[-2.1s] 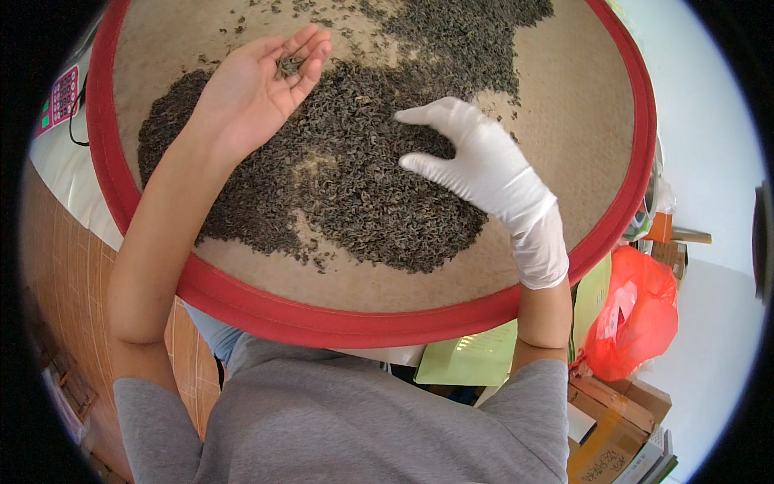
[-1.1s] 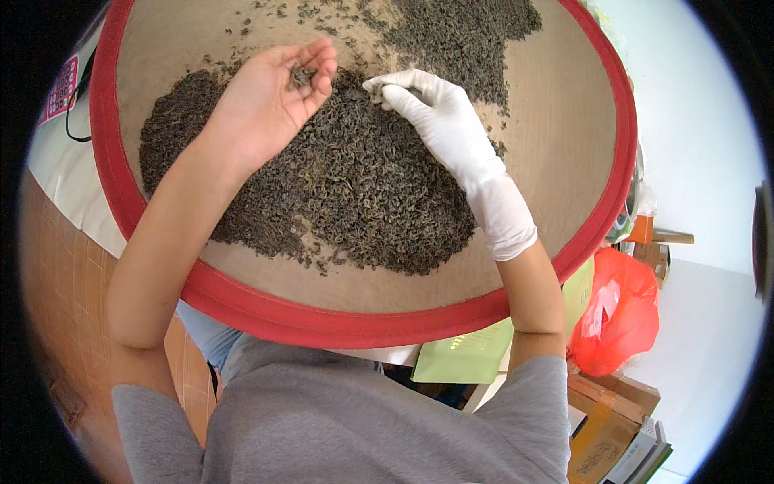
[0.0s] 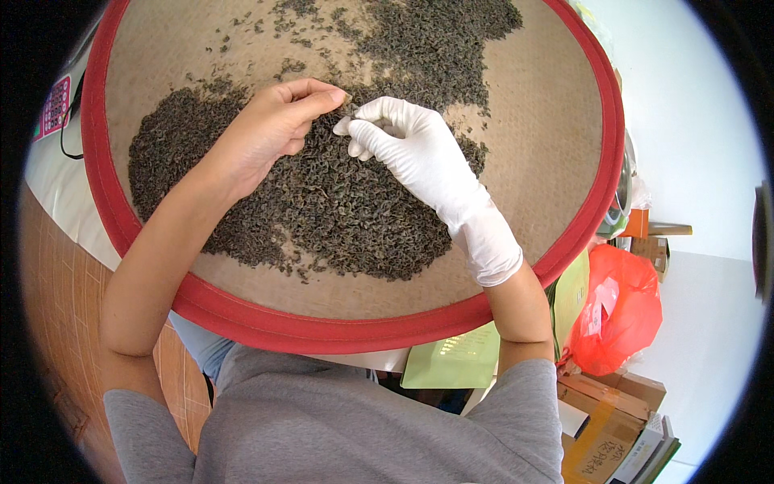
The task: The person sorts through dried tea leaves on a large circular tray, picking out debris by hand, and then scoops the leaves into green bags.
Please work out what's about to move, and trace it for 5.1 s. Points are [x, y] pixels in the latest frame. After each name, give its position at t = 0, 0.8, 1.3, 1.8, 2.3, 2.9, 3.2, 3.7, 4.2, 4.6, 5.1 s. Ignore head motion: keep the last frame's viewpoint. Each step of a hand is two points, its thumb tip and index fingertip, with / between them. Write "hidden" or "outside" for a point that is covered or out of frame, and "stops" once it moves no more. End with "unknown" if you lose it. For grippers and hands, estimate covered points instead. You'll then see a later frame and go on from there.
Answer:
small bunch of tea stems and debris: hidden hidden [269, 97] [259, 102] [260, 95] [257, 90] [260, 87] [259, 87] [261, 83] [266, 80] [271, 83]
pile of dried tea leaves: [314, 188] [314, 188] [330, 180] [334, 180] [324, 183] [324, 182] [317, 184] [316, 185] [303, 186] [307, 189] [298, 186]
left hand: [344, 91]/[340, 102] [341, 85]/[336, 105] [289, 60]/[307, 66] [277, 66]/[297, 69] [281, 62]/[299, 64] [275, 59]/[295, 60] [278, 57]/[300, 57] [280, 51]/[299, 53] [279, 53]/[298, 54] [283, 50]/[303, 50] [286, 54]/[305, 55]
right hand: [347, 130]/[348, 133] [374, 128]/[364, 139] [475, 133]/[480, 136] [459, 107]/[432, 113] [423, 140]/[413, 142] [485, 150]/[487, 164] [432, 170]/[431, 181] [459, 134]/[443, 126] [346, 254]/[322, 151] [394, 176]/[394, 123] [335, 220]/[335, 203]

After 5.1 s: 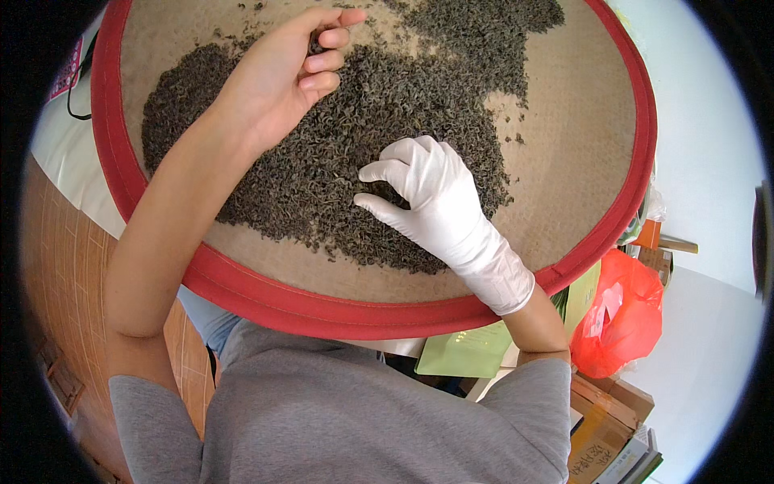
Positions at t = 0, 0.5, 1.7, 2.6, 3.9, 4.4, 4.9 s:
small bunch of tea stems and debris: [314, 45] hidden [298, 39] [298, 43] [300, 49] [293, 28] [289, 33]
pile of dried tea leaves: [333, 157] [335, 156] [344, 157] [359, 159] [375, 169] [340, 158] [326, 157]
right hand: [369, 196]/[372, 178] [359, 195]/[361, 178] [451, 123]/[440, 109] [473, 145]/[471, 144] [515, 148]/[477, 133] [414, 267]/[427, 173] [392, 149]/[361, 88]

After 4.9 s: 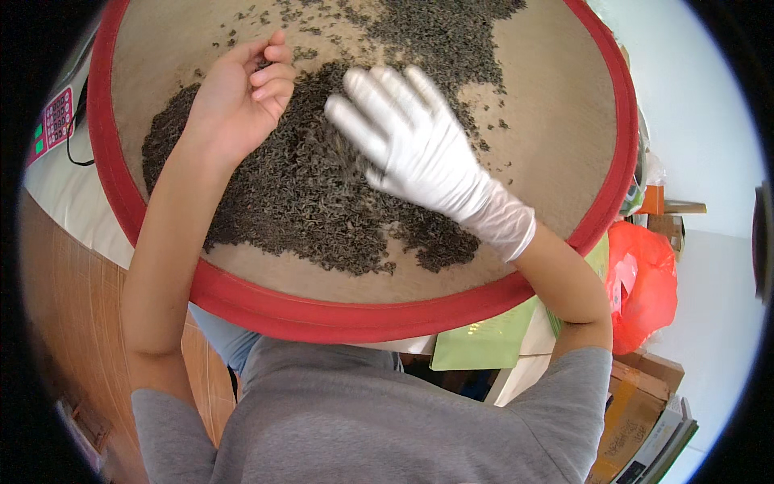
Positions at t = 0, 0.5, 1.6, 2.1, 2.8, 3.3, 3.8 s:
small bunch of tea stems and debris: [261, 63] [261, 64] [248, 60] [245, 58] [255, 63] stops
pile of dried tea leaves: [314, 172] [322, 168] [322, 168] [319, 168] [323, 179] [332, 174] [333, 175]
left hand: [267, 41]/[285, 35] [265, 36]/[284, 31] [252, 34]/[267, 28] [248, 33]/[265, 27] [259, 41]/[275, 36] [264, 40]/[281, 37] [265, 40]/[282, 37]
right hand: [375, 155]/[334, 102] [437, 95]/[438, 72] [372, 82]/[365, 52] [361, 215]/[343, 187] [369, 146]/[355, 103] [474, 71]/[437, 101] [466, 86]/[451, 83]

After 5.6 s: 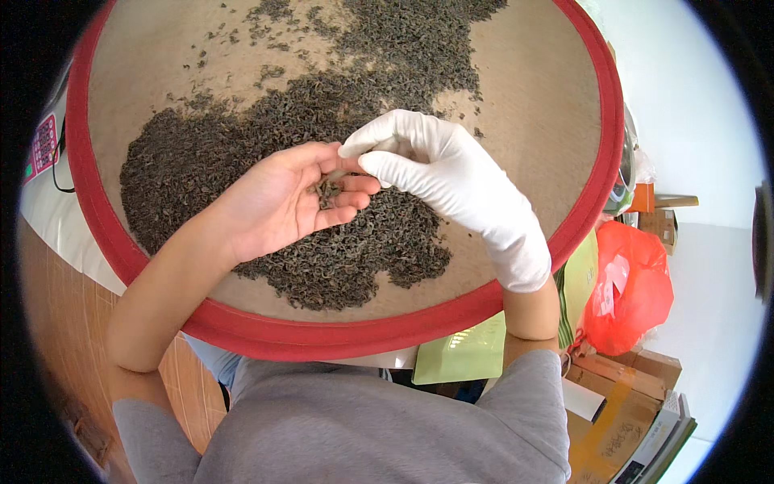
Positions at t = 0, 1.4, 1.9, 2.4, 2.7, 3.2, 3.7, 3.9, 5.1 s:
small bunch of tea stems and debris: [328, 189] [261, 111] [254, 98] [257, 101] [303, 147] [294, 128] [237, 89] [233, 92] [232, 84]
pile of dried tea leaves: [296, 194] [296, 194] [296, 194] [296, 194] [296, 194] [296, 194] [310, 191] [303, 192] [277, 209]
left hand: [341, 145]/[366, 167] [268, 80]/[286, 82] [260, 68]/[279, 69] [266, 69]/[280, 73] [314, 106]/[334, 121] [294, 92]/[325, 96] [234, 61]/[255, 52] [234, 61]/[253, 55] [229, 54]/[249, 48]
right hand: [362, 158]/[351, 153] [406, 138]/[393, 123] [379, 122]/[364, 120] [378, 120]/[355, 123] [358, 123]/[361, 117] [379, 99]/[368, 88] [413, 83]/[404, 69] [360, 113]/[348, 107] [324, 143]/[306, 123]

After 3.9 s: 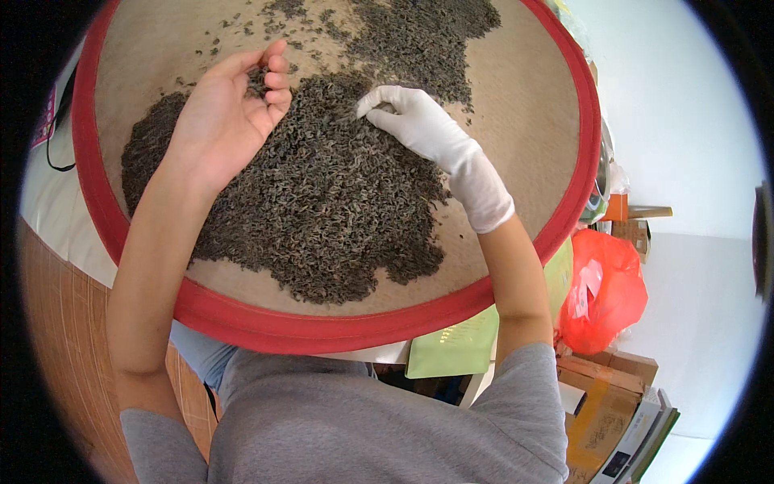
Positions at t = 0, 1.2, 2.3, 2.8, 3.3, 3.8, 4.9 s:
small bunch of tea stems and debris: [256, 81] [254, 73] [251, 80] [264, 92] [318, 140] [329, 151] [280, 85]
pile of dried tea leaves: [305, 189] [292, 200] [321, 205] [321, 205] [321, 205] [321, 205] [283, 191]
left hand: [262, 50]/[281, 47] [257, 43]/[276, 40] [256, 52]/[278, 48] [272, 63]/[290, 61] [335, 106]/[350, 124] [338, 109]/[362, 129] [278, 54]/[304, 57]
right hand: [367, 117]/[355, 110] [341, 141]/[323, 121] [415, 190]/[414, 172] [417, 162]/[404, 159] [393, 151]/[383, 163] [382, 152]/[385, 146] [324, 242]/[296, 202]

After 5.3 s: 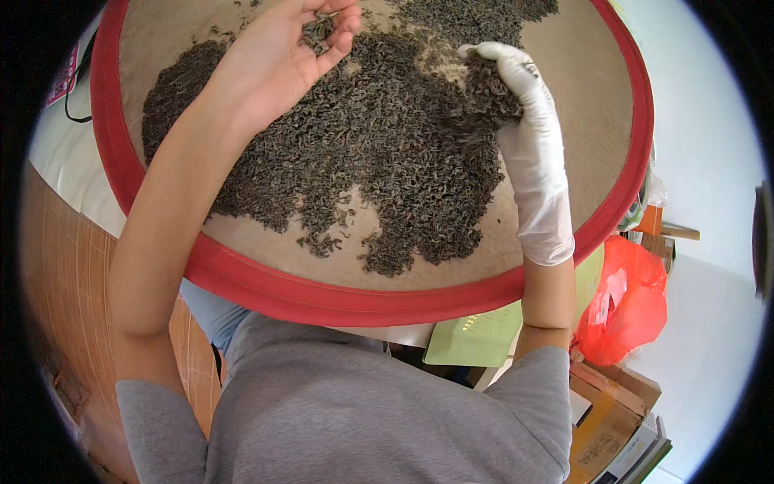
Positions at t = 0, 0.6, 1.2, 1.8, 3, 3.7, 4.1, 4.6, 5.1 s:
small bunch of tea stems and debris: [318, 33] [311, 42] [313, 51] [314, 53] [300, 7] [296, 20] [284, 25] [291, 32] [293, 34]
pile of dried tea leaves: [345, 151] [346, 143] [346, 143] [346, 143] [345, 142] [341, 137] [345, 145] [350, 135] [348, 135]
left hand: [319, 1]/[343, 7] [326, 12]/[344, 14] [329, 22]/[348, 23] [327, 25]/[351, 29] outside outside outside [295, 3]/outside [295, 6]/outside
right hand: [509, 60]/[481, 50] [477, 147]/[486, 84] [466, 171]/[478, 153] [485, 143]/[485, 138] [466, 189]/[470, 182] [406, 305]/[381, 284] [368, 314]/[348, 268] [386, 230]/[378, 168] [441, 250]/[431, 231]

